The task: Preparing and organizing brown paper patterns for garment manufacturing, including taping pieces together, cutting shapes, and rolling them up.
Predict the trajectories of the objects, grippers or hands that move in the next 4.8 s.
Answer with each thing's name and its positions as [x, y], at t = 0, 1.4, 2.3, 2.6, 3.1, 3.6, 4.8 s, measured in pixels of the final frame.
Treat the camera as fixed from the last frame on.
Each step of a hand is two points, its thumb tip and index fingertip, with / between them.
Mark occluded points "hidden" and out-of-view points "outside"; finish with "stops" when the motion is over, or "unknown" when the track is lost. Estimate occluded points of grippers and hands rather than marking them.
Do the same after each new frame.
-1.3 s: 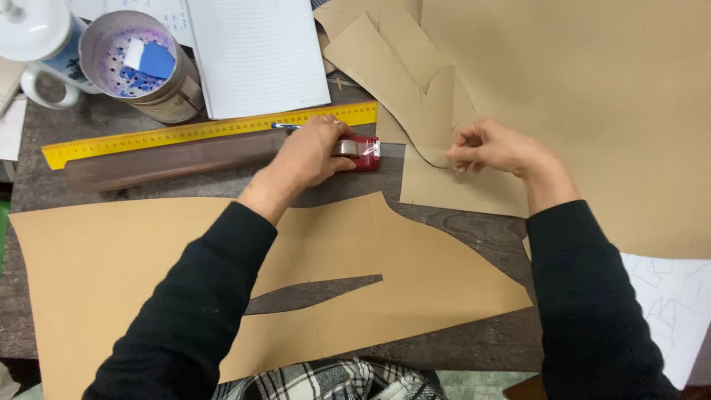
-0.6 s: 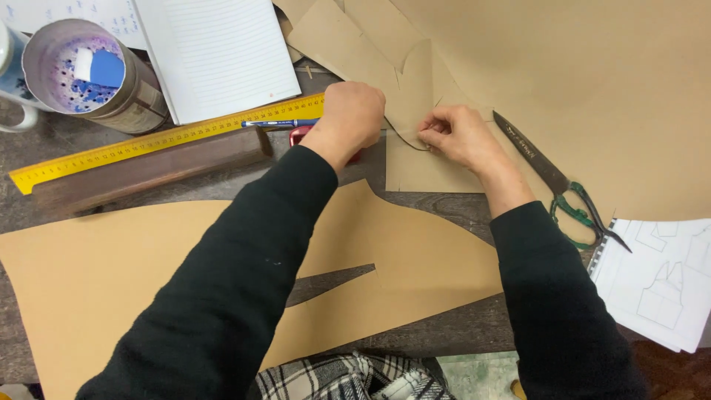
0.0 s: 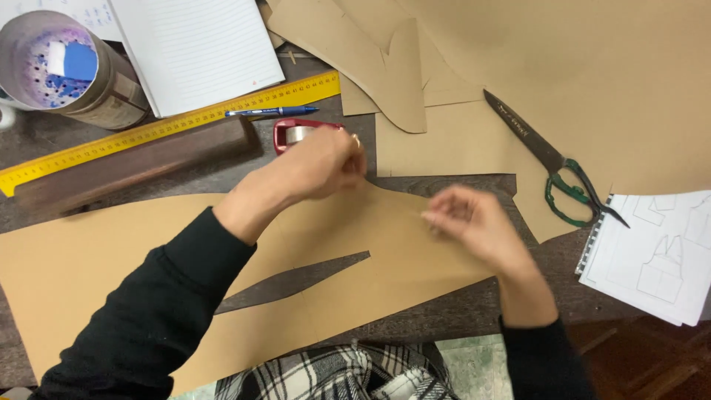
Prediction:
strip of clear tape: [394, 196] [353, 234] [357, 216] stops
left hand: [355, 187]/[356, 178] [329, 216]/[330, 210] [335, 189]/[335, 170] [336, 187]/[334, 168] stops
right hand: [429, 224]/[428, 209] [376, 267]/[380, 264] [366, 250]/[386, 243] [365, 249]/[383, 247] [365, 247]/[382, 247] [364, 245]/[380, 246] [363, 250]/[377, 252]

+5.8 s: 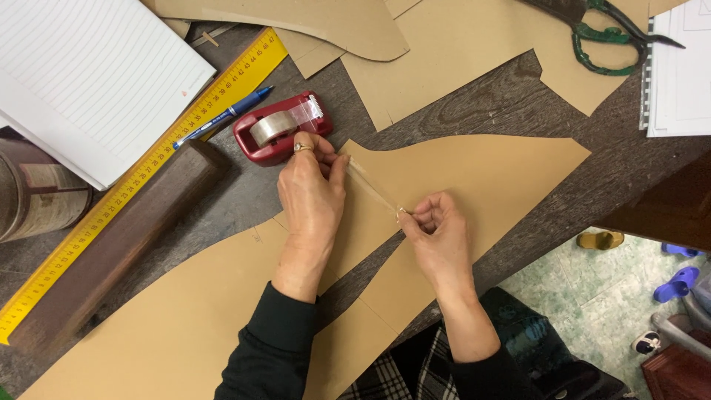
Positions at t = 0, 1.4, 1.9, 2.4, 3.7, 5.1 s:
red tape dispenser: [282, 127] [282, 127] [272, 118] [272, 116] [270, 121] [298, 118]
left hand: [345, 162]/[329, 152] [342, 161]/[327, 153] [335, 152]/[321, 150] [390, 236]/[397, 189] [281, 150]/[242, 85] [314, 84]/[312, 78]
right hand: [402, 217]/[418, 214] [403, 217]/[418, 216] [403, 216]/[417, 216] [413, 210]/[421, 205] [298, 98]/[285, 90] [362, 88]/[373, 90]

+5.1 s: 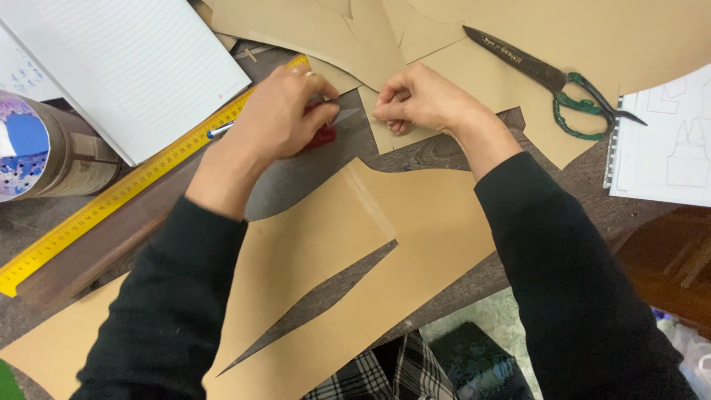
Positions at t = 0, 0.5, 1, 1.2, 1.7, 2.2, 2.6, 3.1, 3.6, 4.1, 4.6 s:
red tape dispenser: [315, 131] [302, 138] [306, 150] [306, 150] [308, 150] stops
strip of clear tape: [351, 113] [358, 112] [355, 102] [356, 106] [352, 95] [353, 92] [360, 90] [428, 223] [438, 284] [429, 292] [425, 286]
left hand: [333, 106]/[332, 100] [342, 143]/[329, 119] [322, 148]/[331, 119] [325, 151]/[335, 117] [342, 120]/[332, 127] [331, 117]/[339, 122] [333, 99]/[336, 109] [401, 214]/[395, 215] [413, 263]/[413, 265] [399, 269]/[408, 273] [402, 270]/[396, 271]
right hand: [372, 115]/[381, 118] [381, 104]/[383, 109] [381, 88]/[383, 91] [382, 88]/[381, 90] [374, 87]/[370, 89] [371, 92]/[368, 95] [379, 92]/[376, 93] [450, 237]/[453, 224] [464, 307]/[461, 307] [450, 318]/[452, 309] [449, 306]/[448, 306]

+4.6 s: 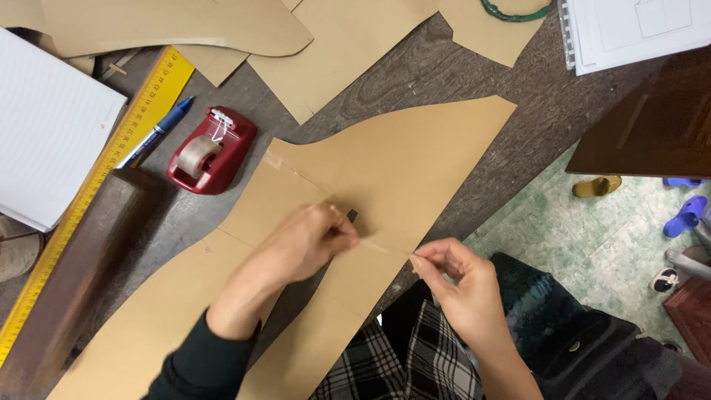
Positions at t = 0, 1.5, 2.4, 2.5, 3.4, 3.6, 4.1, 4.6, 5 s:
strip of clear tape: [386, 249] [389, 232] stops
left hand: [356, 241]/[352, 243] [371, 213]/[364, 193] stops
right hand: [415, 261]/[416, 261] [407, 245]/[417, 247] [405, 247]/[419, 248] [404, 247]/[418, 248] [407, 249]/[417, 251] [410, 249]/[418, 251] [410, 250]/[418, 250] [411, 249]/[419, 250] [426, 248]/[429, 246]

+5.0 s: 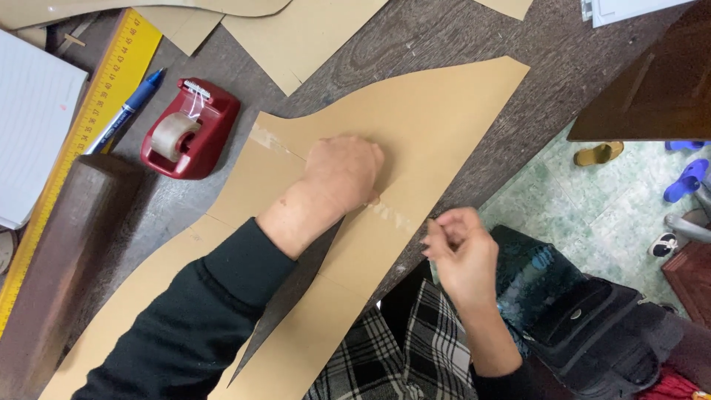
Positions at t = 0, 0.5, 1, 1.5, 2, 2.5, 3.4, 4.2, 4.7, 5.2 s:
strip of clear tape: [282, 149] [282, 149] [282, 149] [282, 149] [282, 149] [282, 149] [286, 176] [303, 154] [298, 148] [300, 149]
strip of clear tape: [392, 216] [384, 212] [374, 209] [384, 216] [394, 225] [394, 225] [384, 224] [385, 199] [377, 192] [370, 188]
brown paper pattern with dart cutout: [202, 242] [202, 242] [202, 242] [202, 242] [202, 242] [236, 314] [246, 329] [250, 318] [252, 306] [251, 299]
green-handled scissors: hidden hidden hidden outside outside outside [456, 63] outside outside outside
left hand: [372, 191]/[363, 168] [373, 204]/[360, 168] [363, 191]/[339, 172] [399, 245]/[381, 201] [355, 248]/[328, 243] [419, 257]/[403, 254] [402, 232]/[377, 228] [406, 216]/[417, 173] [443, 199]/[381, 194] [405, 211]/[375, 187]
right hand: [432, 226]/[435, 224] [394, 264]/[377, 230] [394, 256]/[378, 231] [414, 181]/[408, 179] outside outside [494, 70]/[454, 34] [456, 6]/outside outside outside

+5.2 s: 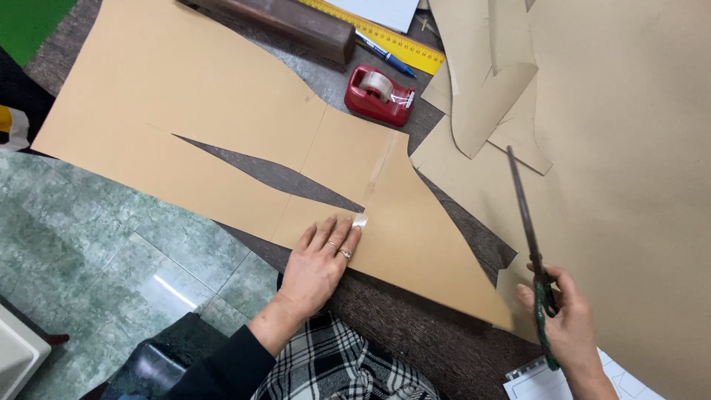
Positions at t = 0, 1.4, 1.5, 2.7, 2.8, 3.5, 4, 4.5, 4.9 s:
brown paper pattern with dart cutout: [276, 139] [306, 197] stops
green-handled scissors: [537, 264] [382, 280] [378, 280] [372, 268] stops
left hand: [341, 257]/[357, 229] [292, 225]/[279, 203] [291, 225]/[275, 204] [297, 224]/[283, 212] [297, 224]/[281, 212] [296, 225]/[279, 211] [278, 215]/[167, 188] [277, 220]/[217, 184] [280, 220]/[221, 185]
right hand: [520, 291]/[529, 272] [410, 332]/[387, 303] [405, 331]/[386, 306] [395, 317]/[380, 294] [395, 317]/[382, 295] stops

